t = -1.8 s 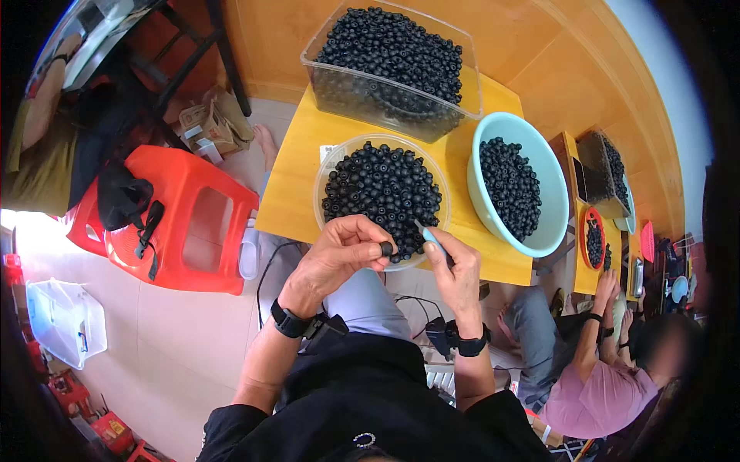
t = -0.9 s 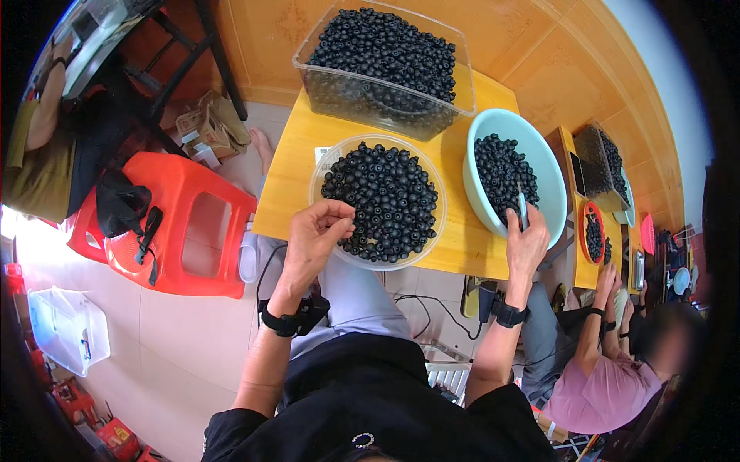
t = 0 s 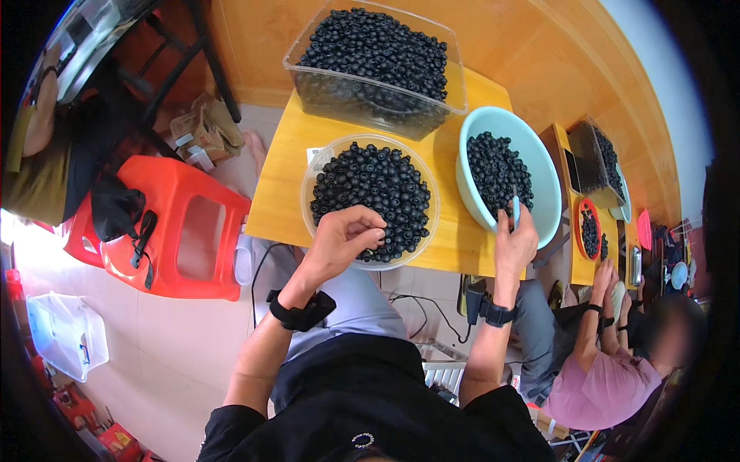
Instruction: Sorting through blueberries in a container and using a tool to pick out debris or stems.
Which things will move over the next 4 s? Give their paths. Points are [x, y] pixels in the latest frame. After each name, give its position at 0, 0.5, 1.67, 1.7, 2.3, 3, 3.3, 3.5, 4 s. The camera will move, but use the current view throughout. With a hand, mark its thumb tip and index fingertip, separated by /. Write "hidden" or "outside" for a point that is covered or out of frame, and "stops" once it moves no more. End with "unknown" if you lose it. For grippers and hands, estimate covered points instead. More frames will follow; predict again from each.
light blue craft knife: [516, 209] [399, 252] [394, 245] [401, 238] [396, 257] [399, 263] [525, 189] [510, 192] [420, 222]
dark round berry: hidden [375, 242] [371, 249] [373, 256] [376, 254] [382, 267] [508, 180] hidden hidden
left hand: [381, 231]/[384, 224] [368, 243]/[377, 229] [365, 253]/[365, 246] [365, 256]/[364, 248] [367, 255]/[363, 244] [376, 268]/[376, 248] [369, 254]/[369, 231] [361, 247]/[363, 232] [384, 246]/[398, 236]
right hand: [505, 213]/[515, 204] [402, 258]/[399, 245] [400, 253]/[399, 239] [403, 248]/[403, 234] [379, 268]/[386, 244] [375, 281]/[379, 258] [500, 187]/[507, 177] [495, 195]/[503, 181] [433, 243]/[430, 216]

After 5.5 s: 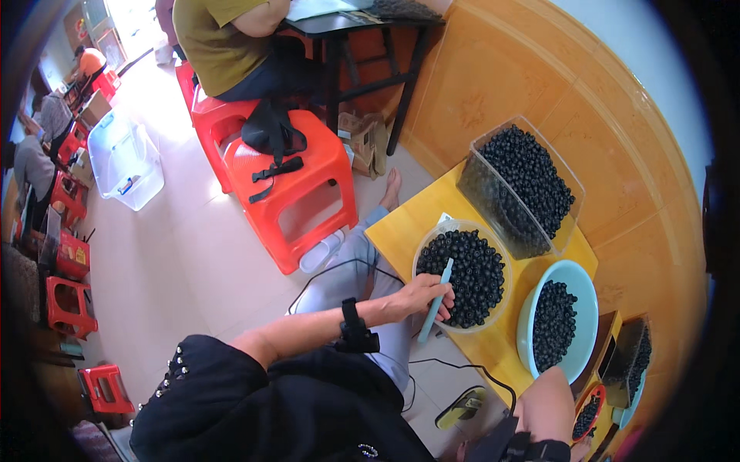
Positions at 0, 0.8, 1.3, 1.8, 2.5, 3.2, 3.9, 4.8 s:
light blue craft knife: [437, 298] [435, 298] [433, 302] [440, 301] [451, 291] [491, 324] [488, 326] [484, 328]
left hand: [448, 287]/[451, 299] [448, 284]/[447, 298] [447, 289]/[446, 305] [453, 290]/[454, 305] [455, 287]/[468, 286] [432, 271]/[446, 248] [453, 287]/[464, 254] [445, 286]/[461, 282]
right hand: [507, 424]/[560, 386] outside outside outside [436, 323]/[459, 291] [482, 327]/[495, 319] [480, 325]/[502, 320] [475, 327]/[500, 320]

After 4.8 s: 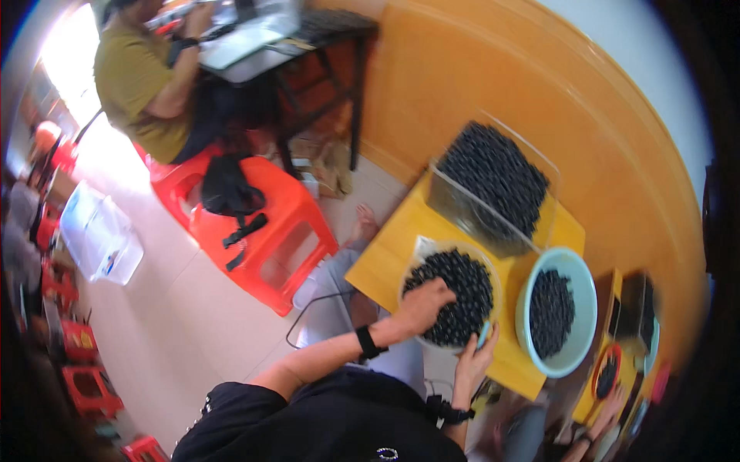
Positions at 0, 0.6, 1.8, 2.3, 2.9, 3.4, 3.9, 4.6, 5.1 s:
light blue craft knife: [483, 334] [489, 338] [446, 319] [478, 316] [457, 333] [447, 336] [435, 335] [448, 331] [444, 335]
dark round berry: hidden [443, 297] [440, 307] [437, 319] [435, 320] [425, 338] [427, 320] [431, 324] [435, 323]
left hand: [435, 307]/[450, 300] [436, 291]/[442, 288] [432, 301]/[439, 296] [429, 320]/[435, 315] [428, 315]/[431, 307] [422, 333]/[428, 321] [420, 317]/[426, 310] [426, 316]/[431, 311] [427, 316]/[434, 311]
right hand: [474, 336]/[497, 323] [483, 343]/[496, 331] [445, 330]/[453, 312] [477, 324]/[480, 311] [441, 331]/[451, 317] [432, 338]/[429, 334] [433, 344]/[440, 332] [445, 341]/[455, 327] [444, 343]/[451, 330]

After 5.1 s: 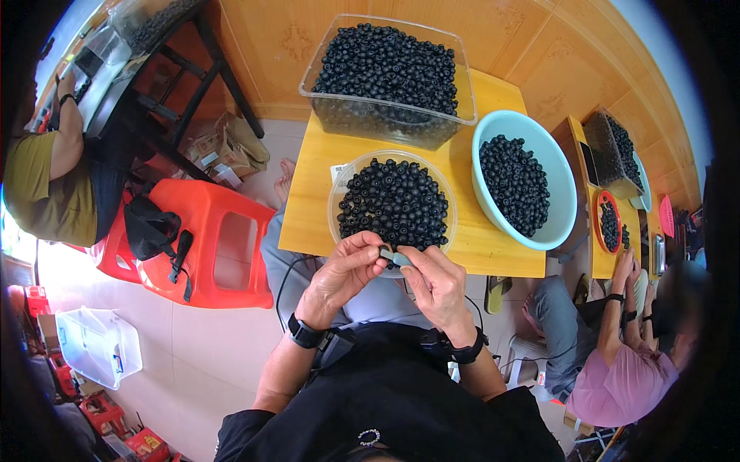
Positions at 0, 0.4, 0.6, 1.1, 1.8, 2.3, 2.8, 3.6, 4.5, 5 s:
light blue craft knife: [401, 260] [414, 248] [408, 272] [519, 207] [473, 231] [433, 238] [415, 249] [403, 256] [424, 261] [436, 263]
dark round berry: [385, 251] [382, 265] [391, 270] hidden hidden hidden hidden hidden hidden hidden
dark round berry: hidden hidden hidden hidden hidden [368, 222] [377, 232] [383, 244] [386, 245] hidden
left hand: [372, 248]/[378, 239] [373, 263]/[378, 253] [385, 266]/[389, 250] [343, 225]/[343, 217] [377, 232]/[375, 222] [358, 217]/[369, 210] [369, 233]/[374, 220] [372, 245]/[372, 238] [378, 246]/[376, 238] [392, 263]/[394, 250]
right hand: [405, 268]/[406, 252] [414, 258]/[415, 243] [393, 285]/[393, 264] [511, 211]/[519, 197] [465, 232]/[470, 222] [428, 241]/[429, 231] [408, 253]/[410, 240] [397, 263]/[400, 247] [541, 229]/[533, 216] [425, 268]/[428, 253]

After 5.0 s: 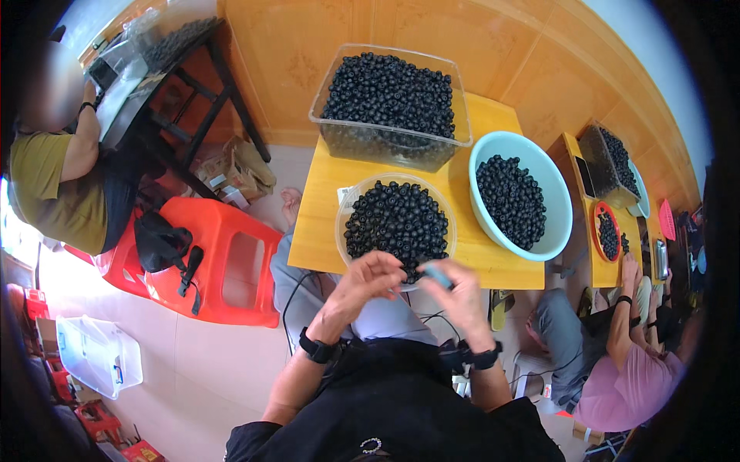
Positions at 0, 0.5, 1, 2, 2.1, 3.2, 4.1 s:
light blue craft knife: [437, 276] [500, 235] [457, 249] [415, 270] [415, 270] [431, 253] [413, 275]
dark round berry: hidden hidden hidden [395, 253] [395, 253] [385, 277] hidden
left hand: [395, 277]/[396, 265] [387, 242]/[383, 228] [390, 249]/[389, 236] [385, 252]/[390, 243] [385, 252]/[391, 243] [377, 275]/[377, 271] [388, 283]/[383, 271]
right hand: [426, 281]/[428, 266] [491, 234]/[498, 223] [450, 250]/[453, 241] [411, 276]/[412, 262] [409, 277]/[410, 263] [431, 257]/[432, 248] [395, 281]/[395, 280]

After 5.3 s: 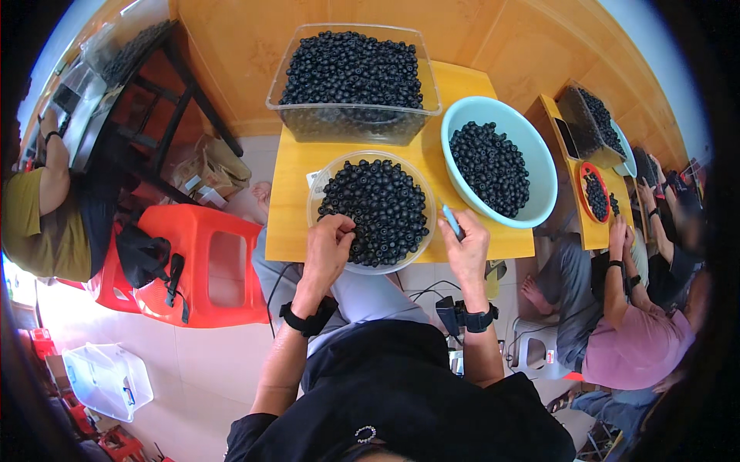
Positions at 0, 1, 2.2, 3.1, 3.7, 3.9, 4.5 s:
light blue craft knife: [451, 219] [397, 245] [386, 238] [383, 246] [510, 179] [483, 198] [428, 229]
dark round berry: hidden [366, 229] [359, 246] [367, 264] hidden hidden hidden
left hand: [353, 237]/[353, 226] [358, 229]/[361, 220] [351, 245]/[354, 240] [363, 264]/[362, 249] [343, 237]/[342, 228] [360, 247]/[357, 232] [360, 239]/[356, 231]
right hand: [444, 222]/[447, 211] [392, 250]/[391, 237] [389, 242]/[389, 230] [370, 265]/[368, 256] [499, 183]/[510, 171] [473, 201]/[481, 189] [420, 232]/[422, 223]

